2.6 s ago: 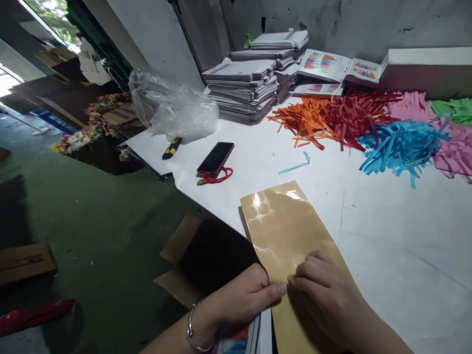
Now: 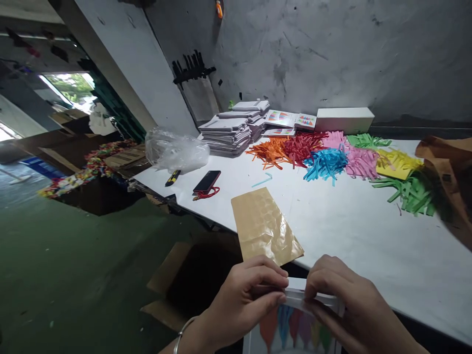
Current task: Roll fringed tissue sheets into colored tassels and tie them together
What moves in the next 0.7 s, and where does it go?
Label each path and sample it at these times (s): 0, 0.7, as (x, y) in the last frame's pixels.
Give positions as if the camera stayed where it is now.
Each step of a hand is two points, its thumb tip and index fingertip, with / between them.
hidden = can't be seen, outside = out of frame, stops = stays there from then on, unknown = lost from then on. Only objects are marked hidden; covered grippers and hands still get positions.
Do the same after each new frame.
left hand: (283, 299)/(290, 290) (289, 295)/(295, 269)
right hand: (312, 294)/(313, 307) (316, 294)/(302, 284)

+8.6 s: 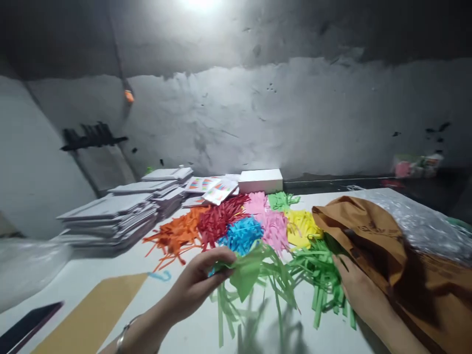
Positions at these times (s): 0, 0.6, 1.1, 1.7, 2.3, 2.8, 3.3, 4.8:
green fringed tissue sheet: (252, 269) (223, 349) outside outside outside outside outside outside
left hand: (231, 269)/(234, 265) (193, 332)/(206, 331) outside outside outside outside outside outside
right hand: (340, 273)/(324, 259) outside outside outside outside outside outside outside

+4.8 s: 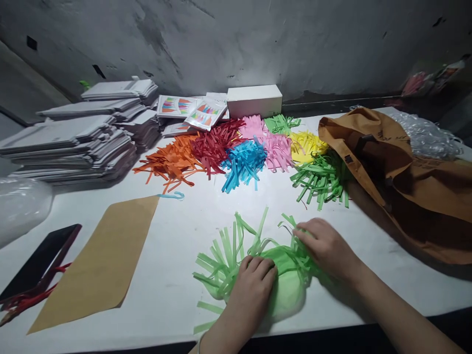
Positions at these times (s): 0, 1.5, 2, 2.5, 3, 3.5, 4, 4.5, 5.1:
green fringed tissue sheet: (282, 264) (273, 264) (276, 275) (278, 272) (273, 270) (278, 267) (280, 263) (277, 264) (323, 266)
green fringed tissue sheet: (286, 296) (277, 304) (277, 304) (277, 304) (277, 304) (277, 304) (277, 304) (277, 304) (289, 267)
left hand: (272, 275)/(279, 273) (260, 259)/(262, 262) (262, 276)/(268, 280) (259, 274)/(259, 278) (267, 274)/(267, 281) (262, 271)/(265, 276) (273, 270)/(272, 278) (273, 269)/(270, 277) (278, 295)/(282, 272)
right hand: (309, 233)/(297, 231) (285, 272)/(278, 274) (296, 277)/(286, 279) (297, 262)/(297, 268) (281, 275)/(277, 281) (296, 267)/(291, 271) (287, 275)/(281, 278) (285, 271)/(281, 278) unknown

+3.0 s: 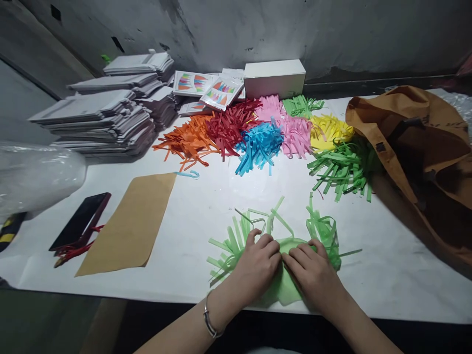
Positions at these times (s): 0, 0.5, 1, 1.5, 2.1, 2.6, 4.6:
green fringed tissue sheet: (283, 254) (289, 252) (291, 247) (288, 246) (335, 252) (407, 263) (359, 254)
green fringed tissue sheet: (285, 285) (285, 285) (285, 285) (285, 285) (299, 255) (270, 233) (270, 233)
left hand: (276, 256)/(276, 263) (272, 253)/(274, 258) (282, 254)/(281, 261) (283, 253)/(279, 260) (287, 277)/(292, 256) (288, 266)/(303, 264) unknown
right hand: (292, 260)/(286, 264) (308, 254)/(301, 257) (298, 260)/(291, 262) (296, 256)/(291, 262) unknown

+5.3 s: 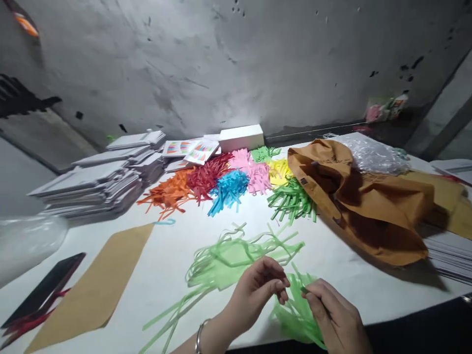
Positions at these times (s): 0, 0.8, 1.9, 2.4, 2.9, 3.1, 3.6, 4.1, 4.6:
green fringed tissue sheet: (299, 310) (268, 316) (260, 317) (259, 323) (209, 300) (167, 265) stops
green fringed tissue sheet: (227, 262) (227, 262) (227, 262) (227, 262) (227, 262) (224, 268) (231, 276) (238, 276) (239, 272)
left hand: (286, 283)/(282, 277) (241, 343)/(265, 335) (242, 347)/(246, 327) (242, 339)/(245, 319) (157, 301)/(159, 295) (123, 281)/(125, 273) (227, 282)/(235, 268) (229, 297)/(238, 280) (234, 297)/(241, 292)
right hand: (312, 296)/(304, 302) (273, 331)/outside (262, 343)/outside (249, 352)/(245, 346) (240, 309)/(233, 289) (247, 286)/(234, 279) (250, 305)/(240, 307) (254, 296)/(252, 277) (262, 294)/(248, 283)

